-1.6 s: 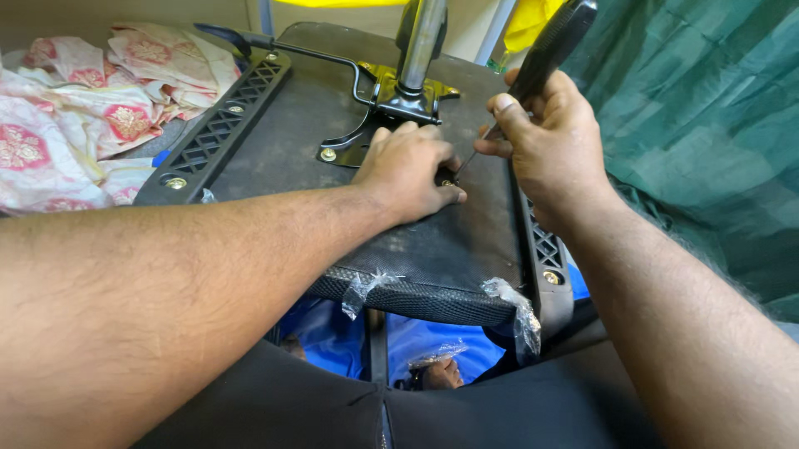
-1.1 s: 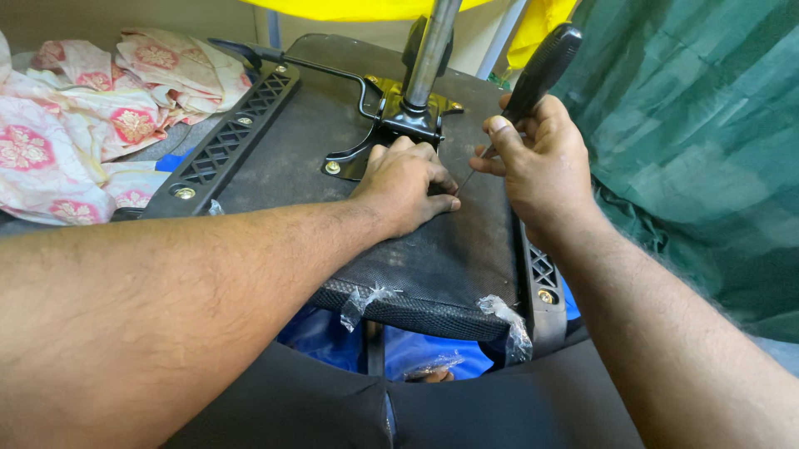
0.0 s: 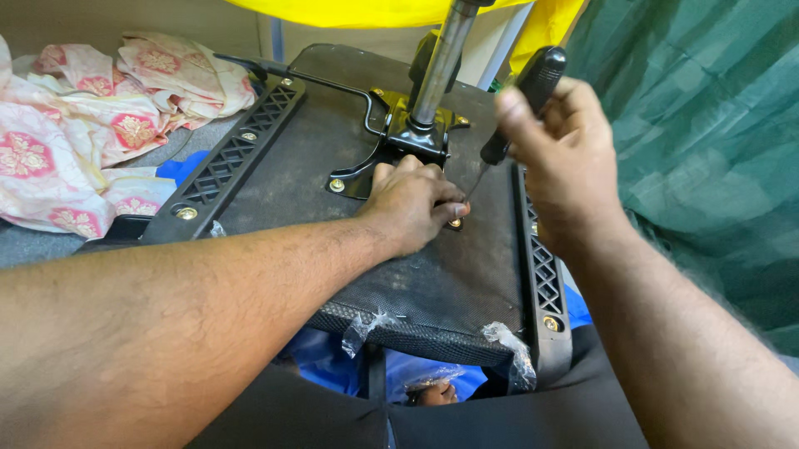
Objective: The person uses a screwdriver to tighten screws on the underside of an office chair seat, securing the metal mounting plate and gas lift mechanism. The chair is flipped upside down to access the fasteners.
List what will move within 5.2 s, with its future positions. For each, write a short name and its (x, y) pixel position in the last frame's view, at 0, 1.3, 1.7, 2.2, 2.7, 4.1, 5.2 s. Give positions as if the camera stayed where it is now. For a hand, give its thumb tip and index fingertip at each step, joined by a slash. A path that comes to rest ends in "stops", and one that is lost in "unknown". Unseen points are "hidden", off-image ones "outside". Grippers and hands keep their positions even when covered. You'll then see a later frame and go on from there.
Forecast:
left hand: (465, 214)/(460, 208) (467, 219)/(460, 215) (461, 215)/(464, 212) (463, 217)/(458, 213) (466, 214)/(462, 210) (464, 214)/(463, 208) (464, 231)/(457, 217)
right hand: (513, 96)/(523, 80) (569, 26)/(540, 65) (580, 29)/(529, 70) (598, 46)/(515, 97) (585, 28)/(539, 49) (592, 21)/(543, 64) (596, 20)/(537, 68)

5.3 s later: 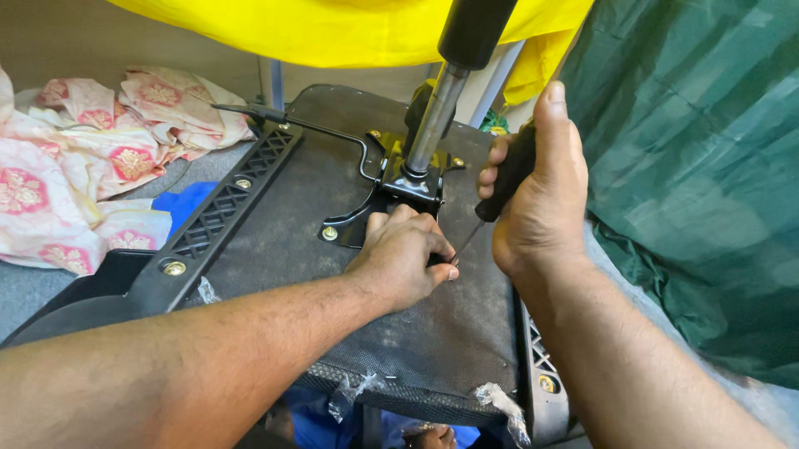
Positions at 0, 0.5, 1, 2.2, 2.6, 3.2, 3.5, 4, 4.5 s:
black-handled screwdriver: (502, 187) (500, 188) (502, 182) (502, 178) (490, 177) (497, 179) (502, 177) (498, 181) (502, 168)
left hand: (458, 280)/(450, 265) (455, 279)/(451, 263) (457, 280)/(452, 262) (459, 273)/(455, 259) (458, 274)/(452, 261) (458, 274)/(452, 263) (457, 277)/(451, 262) (459, 280)/(448, 261) (452, 308)/(451, 252)
right hand: (562, 91)/(526, 128) (573, 100)/(521, 130) (560, 110)/(510, 123) (570, 94)/(528, 103) (559, 88)/(510, 107) (575, 98)/(520, 116) (567, 117)/(529, 122) (552, 113)/(520, 129) (547, 93)/(520, 113)

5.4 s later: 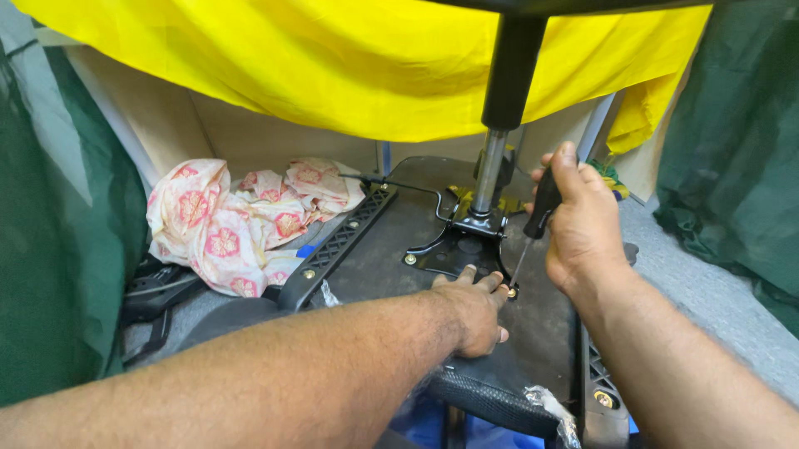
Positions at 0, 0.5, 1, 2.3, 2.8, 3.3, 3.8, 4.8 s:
black-handled screwdriver: (541, 215) (549, 218) (551, 215) (584, 232) (552, 248) (578, 240) (598, 216) (522, 214)
black office chair seat with mounting plate and gas lift: (464, 249) (465, 254) (458, 258) (455, 247) (471, 256) (448, 251) (479, 254) (469, 249)
left hand: (504, 337)/(507, 288) (513, 341)/(511, 290) (516, 353)/(513, 295) (516, 299)/(512, 284) (433, 287)/(431, 285) (581, 351)/(543, 320) (395, 248)/(377, 224) (431, 319)/(404, 291)
right hand: (573, 148)/(550, 164) (589, 147)/(566, 165) (589, 147)/(567, 166) (629, 155)/(601, 167) (592, 169)/(566, 180) (625, 160)/(601, 172) (601, 163)/(617, 155) (524, 154)/(535, 156)

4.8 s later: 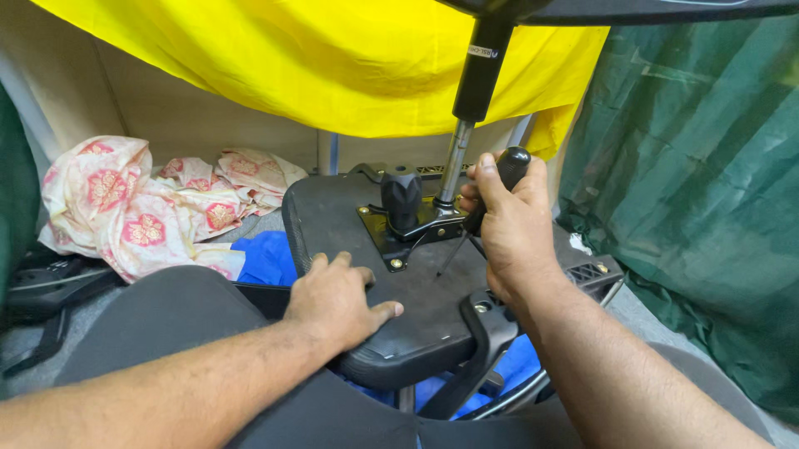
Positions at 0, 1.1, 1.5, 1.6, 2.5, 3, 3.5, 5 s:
black-handled screwdriver: (482, 210) (513, 215) (480, 201) (477, 208) (482, 210) (468, 206) stops
black office chair seat with mounting plate and gas lift: (427, 244) (419, 242) (405, 246) stops
left hand: (393, 311)/(364, 286) (441, 286)/(437, 275) (440, 293)/(437, 280) (442, 293)/(436, 282) (450, 282)/(444, 280) (451, 278)/(445, 276) (453, 292)/(441, 285) (439, 287)/(440, 285)
right hand: (485, 154)/(493, 157) (540, 156)/(531, 157) (531, 150)/(497, 160) (518, 159)/(486, 167) (515, 179)/(493, 199) (487, 159)/(471, 173) (493, 148)/(478, 159) (489, 132)/(478, 165)

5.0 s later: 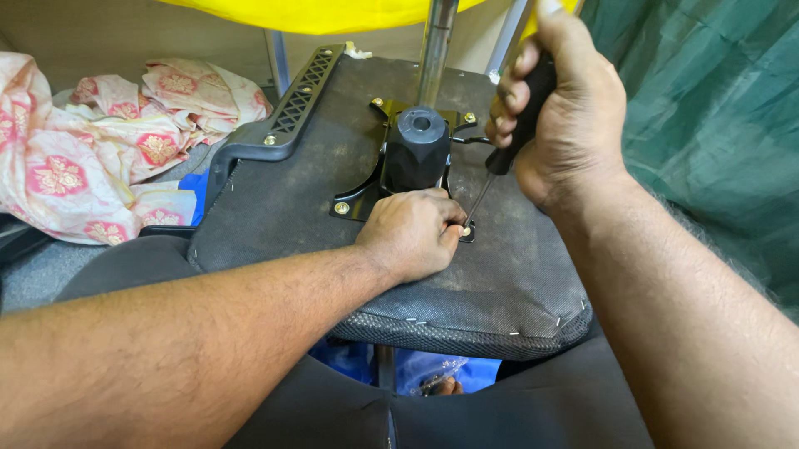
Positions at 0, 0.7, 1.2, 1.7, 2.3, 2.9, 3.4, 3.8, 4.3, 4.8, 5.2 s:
black-handled screwdriver: (514, 135) (506, 141) (503, 142) (505, 135) (510, 137) (498, 139) (500, 138) (513, 140) stops
right hand: (561, 7)/(532, 67) (562, 30)/(530, 50) (560, 40)/(524, 55) (570, 46)/(524, 63) (568, 40)/(535, 64) (543, 32)/(522, 59) (567, 7)/(516, 54) (568, 25)/(551, 43) (573, 24)/(537, 52) (582, 26)/(535, 51) (582, 14)/(542, 49)

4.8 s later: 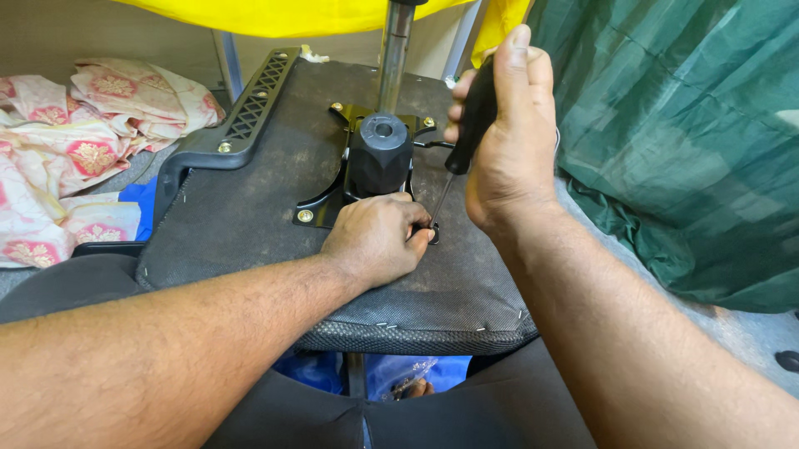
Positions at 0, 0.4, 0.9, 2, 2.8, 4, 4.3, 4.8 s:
right hand: (527, 37)/(485, 58) (526, 26)/(492, 57) (503, 23)/(481, 56) (508, 34)/(487, 53) (548, 28)/(496, 51) (518, 35)/(477, 68) (515, 44)/(481, 67) (523, 35)/(477, 64)

